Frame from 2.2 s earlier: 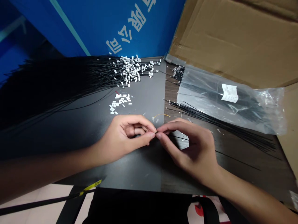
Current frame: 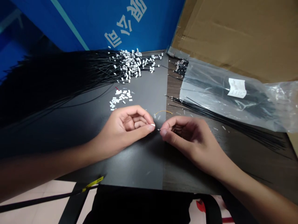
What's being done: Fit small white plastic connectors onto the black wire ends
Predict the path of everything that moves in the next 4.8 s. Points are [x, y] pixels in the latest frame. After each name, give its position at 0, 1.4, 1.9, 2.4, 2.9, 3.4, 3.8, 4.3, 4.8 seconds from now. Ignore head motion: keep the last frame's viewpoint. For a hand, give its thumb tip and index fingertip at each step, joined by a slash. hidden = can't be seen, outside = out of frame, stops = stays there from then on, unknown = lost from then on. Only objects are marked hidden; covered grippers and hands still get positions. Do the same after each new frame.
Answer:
thin black wire: [223, 157] [217, 158] [217, 158] [219, 158] [221, 159] [221, 159] [221, 159] [221, 159] [227, 158]
small white plastic connector: [153, 125] [157, 128] [158, 129] [158, 130] [159, 131] [159, 132] [160, 133] [159, 131] [158, 131]
left hand: [157, 130]/[152, 127] [159, 133]/[161, 126] [157, 132]/[161, 127] [158, 134]/[162, 129] [159, 133]/[164, 132] [159, 134]/[164, 130] [158, 136]/[164, 134] [157, 134]/[166, 129] [156, 134]/[161, 132]
right hand: [155, 139]/[163, 139] [158, 137]/[160, 140] [159, 139]/[161, 141] [162, 141]/[162, 143] [161, 142]/[161, 144] [161, 143]/[163, 145] [160, 144]/[163, 146] [156, 140]/[160, 143] [154, 139]/[158, 142]

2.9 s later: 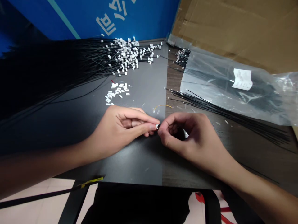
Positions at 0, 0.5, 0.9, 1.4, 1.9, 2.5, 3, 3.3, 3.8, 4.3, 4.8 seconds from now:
thin black wire: [224, 156] [224, 155] [225, 155] [225, 155] [232, 154] [141, 158] [10, 70] [64, 98] hidden hidden hidden
small white plastic connector: [157, 126] [157, 127] [158, 128] [157, 126] [156, 126] hidden outside [107, 41] hidden hidden hidden
thin black wire: hidden hidden hidden hidden hidden [247, 118] [265, 118] [252, 122] [245, 117] [248, 129] [224, 132]
small white plastic connector: hidden hidden hidden hidden hidden hidden hidden hidden [112, 102] [155, 122] [153, 126]
right hand: [160, 138]/[159, 139] [160, 138]/[162, 141] [159, 139]/[161, 142] [155, 135]/[158, 139] [152, 135]/[157, 138] [192, 96]/[189, 97] [208, 83]/[204, 85] [196, 94]/[192, 96] [187, 101]/[183, 105] [172, 119]/[171, 123] [165, 128]/[163, 130]

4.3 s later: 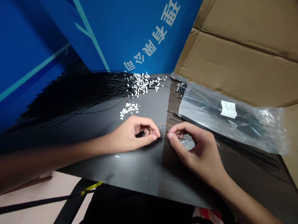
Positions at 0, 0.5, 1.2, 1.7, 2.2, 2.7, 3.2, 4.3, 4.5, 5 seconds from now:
thin black wire: [219, 147] [206, 148] [202, 142] [203, 143] [202, 143] [200, 143] [199, 144] [201, 147] stops
small white plastic connector: [157, 136] [156, 139] [158, 141] [159, 143] [160, 145] [160, 144] [159, 143] stops
left hand: [157, 139]/[158, 140] [157, 143]/[160, 141] [157, 143]/[161, 141] [157, 144]/[162, 144] [157, 145]/[162, 147] [158, 145]/[162, 147] [157, 145]/[161, 145] [157, 144]/[162, 144] [157, 144]/[162, 143] [157, 143]/[162, 140]
right hand: [170, 135]/[169, 138] [165, 142]/[163, 143] [163, 145]/[162, 150] [163, 149]/[163, 153] [163, 151]/[163, 156] [162, 150]/[162, 154] [159, 149]/[160, 151] [158, 153]/[160, 154] [158, 149]/[159, 151] [159, 148]/[161, 150]

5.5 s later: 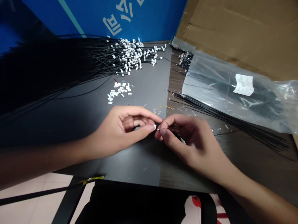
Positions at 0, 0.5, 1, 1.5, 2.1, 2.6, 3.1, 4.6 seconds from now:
thin black wire: [217, 134] [218, 135] [219, 141] [221, 141] [222, 144] [227, 148] stops
small white plastic connector: [155, 126] [157, 131] [156, 139] [155, 128] [154, 128] [154, 131] [155, 131] [156, 128]
left hand: [154, 131]/[162, 126] [154, 132]/[157, 134] [154, 138]/[157, 148] [154, 131]/[164, 130] [155, 133]/[161, 124] [156, 137]/[159, 131] [157, 139]/[158, 131] [154, 131]/[163, 129]
right hand: [159, 137]/[161, 140] [159, 137]/[160, 139] [160, 146]/[161, 149] [153, 137]/[163, 142] [153, 139]/[160, 142] [152, 140]/[157, 141] [154, 139]/[157, 141] [154, 134]/[156, 138]

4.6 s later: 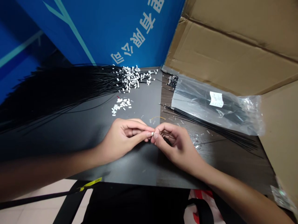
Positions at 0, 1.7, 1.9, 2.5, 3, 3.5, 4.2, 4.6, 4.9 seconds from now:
thin black wire: [201, 144] [45, 98] [75, 109] hidden hidden hidden hidden hidden hidden
small white plastic connector: [153, 133] [83, 27] [120, 75] hidden hidden hidden hidden hidden hidden
thin black wire: hidden [219, 129] [222, 127] [225, 129] [207, 134] [176, 133] [192, 139] [177, 140] [188, 142]
small white plastic connector: hidden hidden hidden [127, 107] [152, 130] [153, 136] [151, 147] [151, 146] [149, 145]
left hand: [152, 136]/[158, 134] [49, 3]/[89, 31] [116, 75]/[121, 77] [127, 109]/[127, 114] [158, 131]/[155, 131] [156, 138]/[154, 137] [158, 146]/[154, 143] [158, 145]/[153, 145] [159, 141]/[151, 145]
right hand: [151, 138]/[153, 141] [182, 110]/[179, 112] [185, 105]/[182, 107] [184, 108]/[178, 109] [160, 133]/[160, 139] [162, 137]/[160, 140] [163, 149]/[160, 152] [165, 152]/[163, 157] [161, 150]/[160, 155]

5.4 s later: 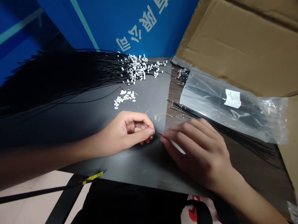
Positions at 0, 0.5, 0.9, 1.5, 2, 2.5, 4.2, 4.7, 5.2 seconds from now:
thin black wire: [205, 149] [212, 159] [214, 158] [212, 159] [212, 160] [212, 163] [191, 151] [110, 114] [43, 84]
small white plastic connector: [151, 136] [157, 138] [156, 135] [155, 133] [155, 134] [157, 136] [152, 128] [128, 65] [106, 5]
left hand: [157, 134]/[151, 139] [157, 140]/[158, 144] [157, 140]/[165, 136] [156, 139]/[157, 133] [156, 141]/[160, 132] [155, 139]/[164, 136] [156, 130]/[158, 129] unknown
right hand: [169, 138]/[166, 145] [156, 146]/[161, 147] [162, 139]/[166, 142] [159, 140]/[163, 144] [159, 143]/[161, 145] [158, 142]/[161, 146] [184, 112]/[180, 111] [191, 109]/[187, 112] [192, 108]/[186, 105]

